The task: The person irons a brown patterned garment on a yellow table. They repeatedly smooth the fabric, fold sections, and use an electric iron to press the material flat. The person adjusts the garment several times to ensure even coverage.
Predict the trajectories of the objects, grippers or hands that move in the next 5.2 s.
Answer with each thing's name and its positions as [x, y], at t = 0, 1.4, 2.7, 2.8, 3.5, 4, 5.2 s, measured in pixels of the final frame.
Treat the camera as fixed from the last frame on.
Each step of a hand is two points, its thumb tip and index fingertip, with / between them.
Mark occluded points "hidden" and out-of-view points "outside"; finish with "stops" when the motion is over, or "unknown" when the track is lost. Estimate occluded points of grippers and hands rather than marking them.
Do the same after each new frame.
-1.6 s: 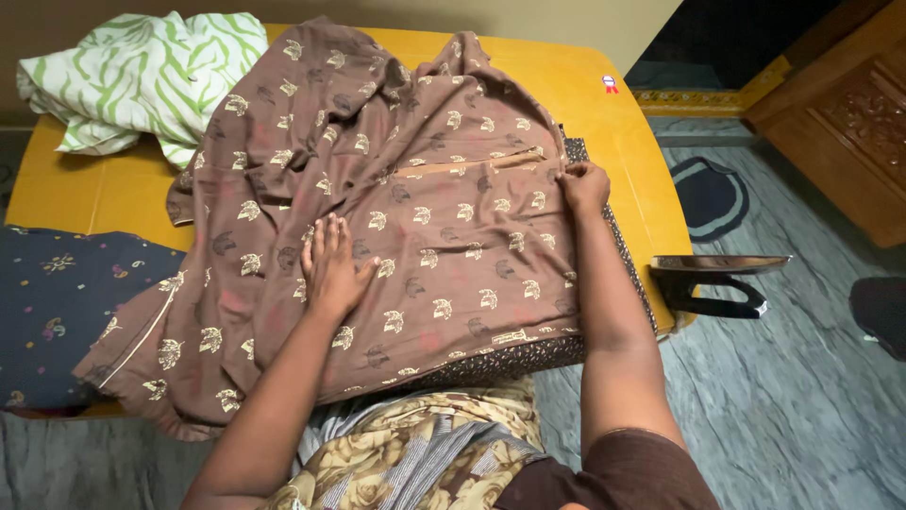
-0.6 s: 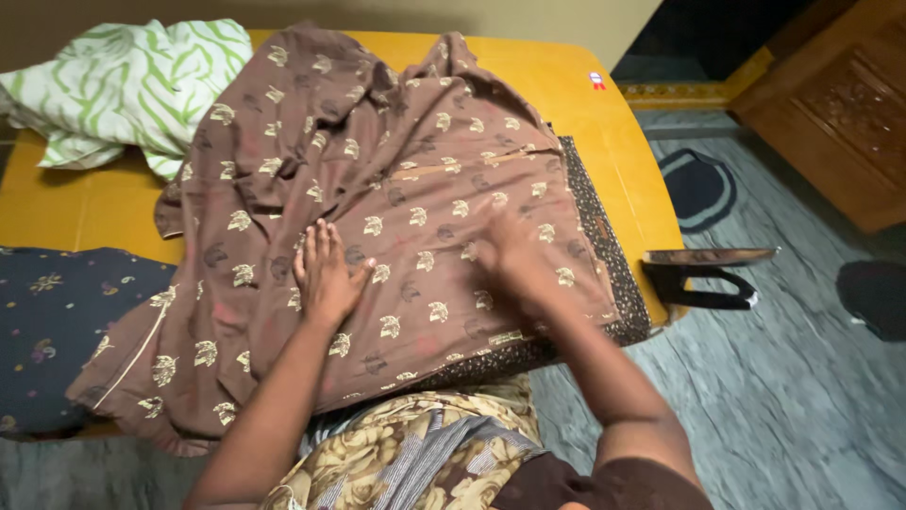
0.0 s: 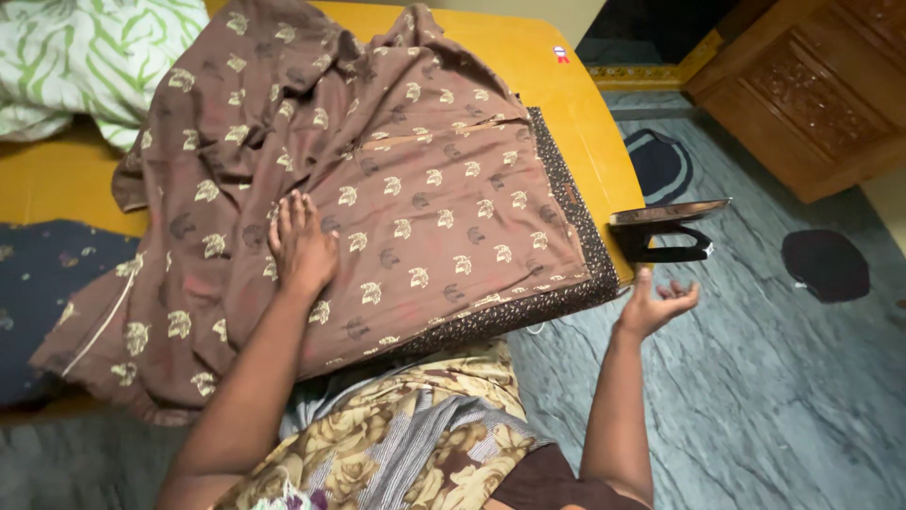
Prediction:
electric iron: [665, 229] [446, 180] [476, 244] [456, 257] [539, 203] [447, 302] [661, 225]
right hand: [639, 271]/[688, 277] [465, 168]/[463, 141] [486, 246]/[476, 222] [471, 265]/[455, 231] [560, 192]/[561, 157] [471, 301]/[457, 262] [644, 234]/[670, 227]

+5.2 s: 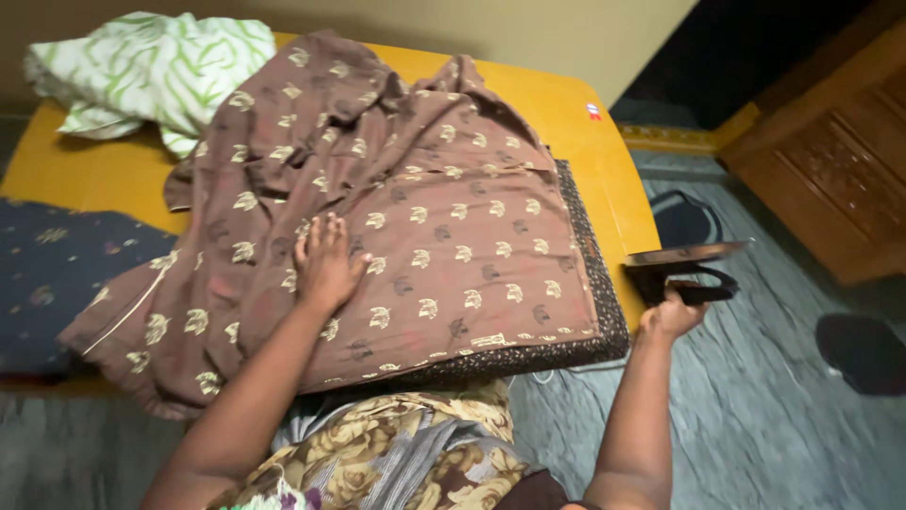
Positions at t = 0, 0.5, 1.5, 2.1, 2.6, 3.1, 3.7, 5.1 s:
brown leaf-patterned garment: [361, 234] [361, 241] [381, 241] [384, 239] [381, 241] [378, 260] [342, 327] outside
left hand: [368, 258]/[338, 218] [398, 318]/[401, 269] [367, 413]/[355, 389] [319, 266]/[297, 267] [273, 241]/[277, 229] [248, 251]/[259, 244] outside outside
right hand: [665, 284]/[692, 279] [654, 275]/[702, 268] [556, 277]/[586, 269] [524, 187]/[556, 194] [512, 174]/[542, 180] [545, 151]/[541, 165] [762, 203]/[758, 213] unknown

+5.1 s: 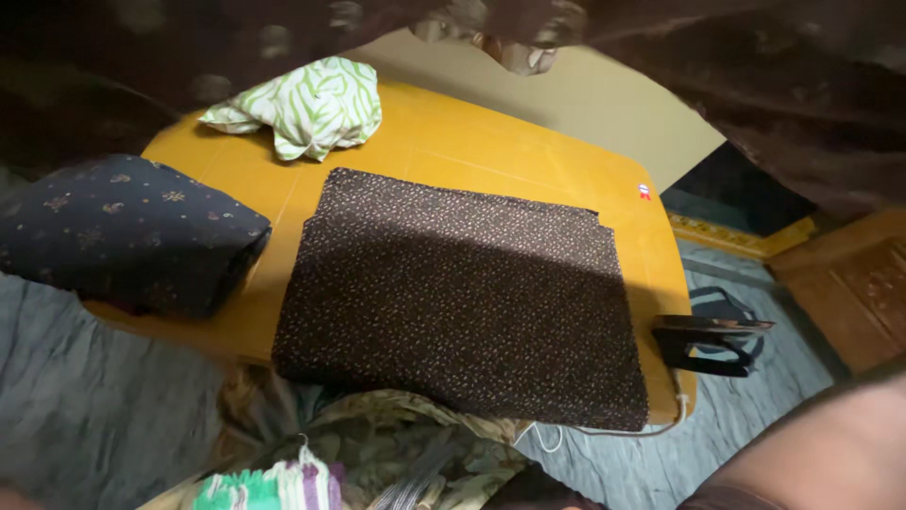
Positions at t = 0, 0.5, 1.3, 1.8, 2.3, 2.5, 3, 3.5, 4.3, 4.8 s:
brown leaf-patterned garment: [453, 17] [429, 241] [437, 225] [504, 264] [511, 256] [508, 250] [509, 252] [514, 259] [506, 256] [513, 262]
left hand: [158, 216]/[159, 192] [316, 362]/[328, 355] [351, 288]/[347, 285] [447, 405]/[458, 371] [396, 388]/[388, 350] [396, 369]/[399, 349] [363, 323]/[363, 309] [358, 282]/[343, 273] [322, 297]/[304, 276] [333, 288]/[321, 280]

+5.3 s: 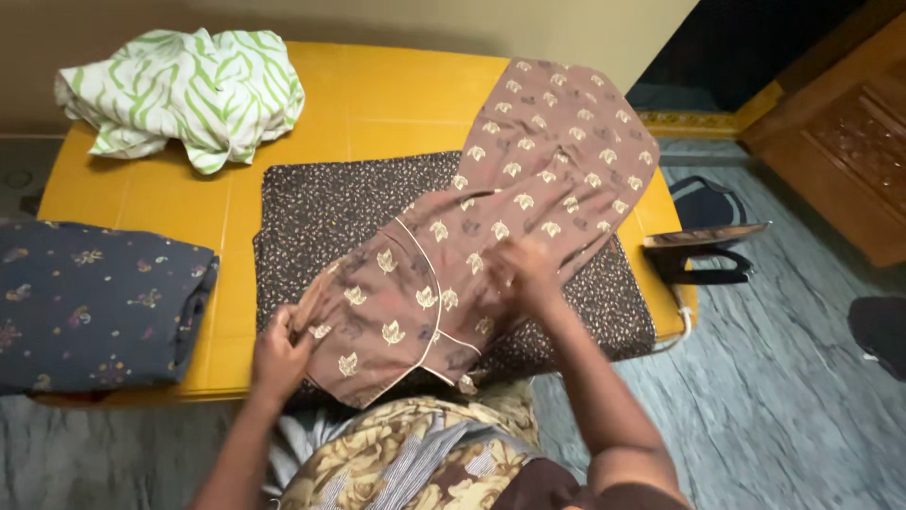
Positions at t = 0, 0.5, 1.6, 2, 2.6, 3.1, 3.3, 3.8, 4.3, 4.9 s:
brown leaf-patterned garment: [488, 241] [489, 226] [485, 216] [472, 239] [479, 226] [476, 233] [476, 231] [482, 218] stops
electric iron: [701, 254] [701, 254] [701, 254] [701, 254] [701, 254] [692, 230] [604, 215] [359, 371] [333, 349] [378, 307]
left hand: [313, 325]/[298, 306] [312, 316]/[303, 305] [270, 316]/[250, 297] [266, 323]/[239, 306] [268, 318]/[243, 300] [263, 318]/[252, 300] [257, 321]/[248, 304] [264, 325]/[256, 308] [208, 331]/[227, 303] [257, 325]/[247, 304]
right hand: [486, 270]/[487, 256] [480, 131]/[478, 127] [449, 298]/[439, 258] [543, 266]/[562, 234] [705, 299]/[746, 307] [690, 244]/[715, 237] [617, 235]/[630, 219] [367, 350]/[349, 331] [343, 320]/[345, 301] [392, 275]/[398, 260]

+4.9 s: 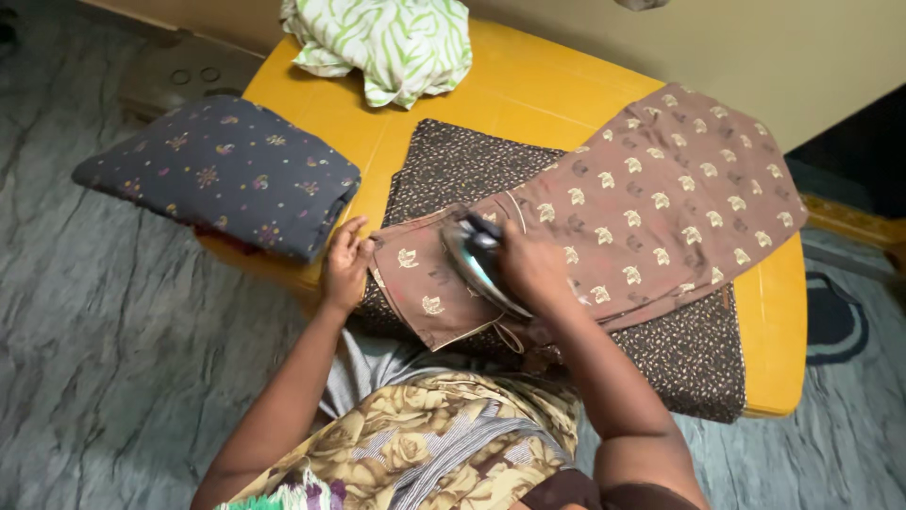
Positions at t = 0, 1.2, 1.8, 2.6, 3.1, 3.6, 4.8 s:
electric iron: [484, 264] [563, 215] [553, 276] [582, 280] [653, 267] [599, 258] [566, 274]
left hand: [373, 244]/[370, 224] [398, 267]/[404, 226] stops
right hand: [502, 241]/[511, 231] [575, 204]/[585, 195] [567, 261]/[579, 253] [607, 271]/[617, 258] [679, 260]/[688, 257] [620, 254]/[631, 238] [585, 264]/[597, 257]

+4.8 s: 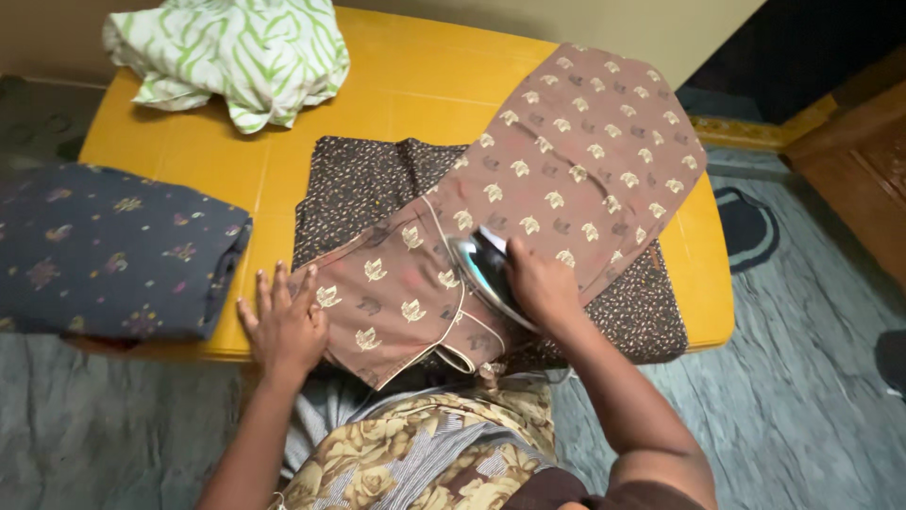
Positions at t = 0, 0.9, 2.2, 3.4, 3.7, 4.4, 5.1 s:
brown leaf-patterned garment: [510, 213] [510, 213] [510, 213] [513, 220] [515, 221] [509, 216] [501, 236]
electric iron: [491, 278] [524, 291] [417, 269] [337, 287] [341, 315] [393, 255] [515, 210]
left hand: [316, 309]/[313, 267] [318, 310]/[313, 268] [309, 308]/[300, 271] [364, 399]/[372, 385] [363, 402]/[370, 388] [360, 396]/[368, 384] [356, 396]/[366, 383]
right hand: [509, 260]/[520, 249] [551, 271]/[560, 252] [428, 254]/[439, 237] [343, 272]/[349, 256] [346, 286]/[346, 270] [400, 232]/[404, 222] [528, 190]/[534, 180]

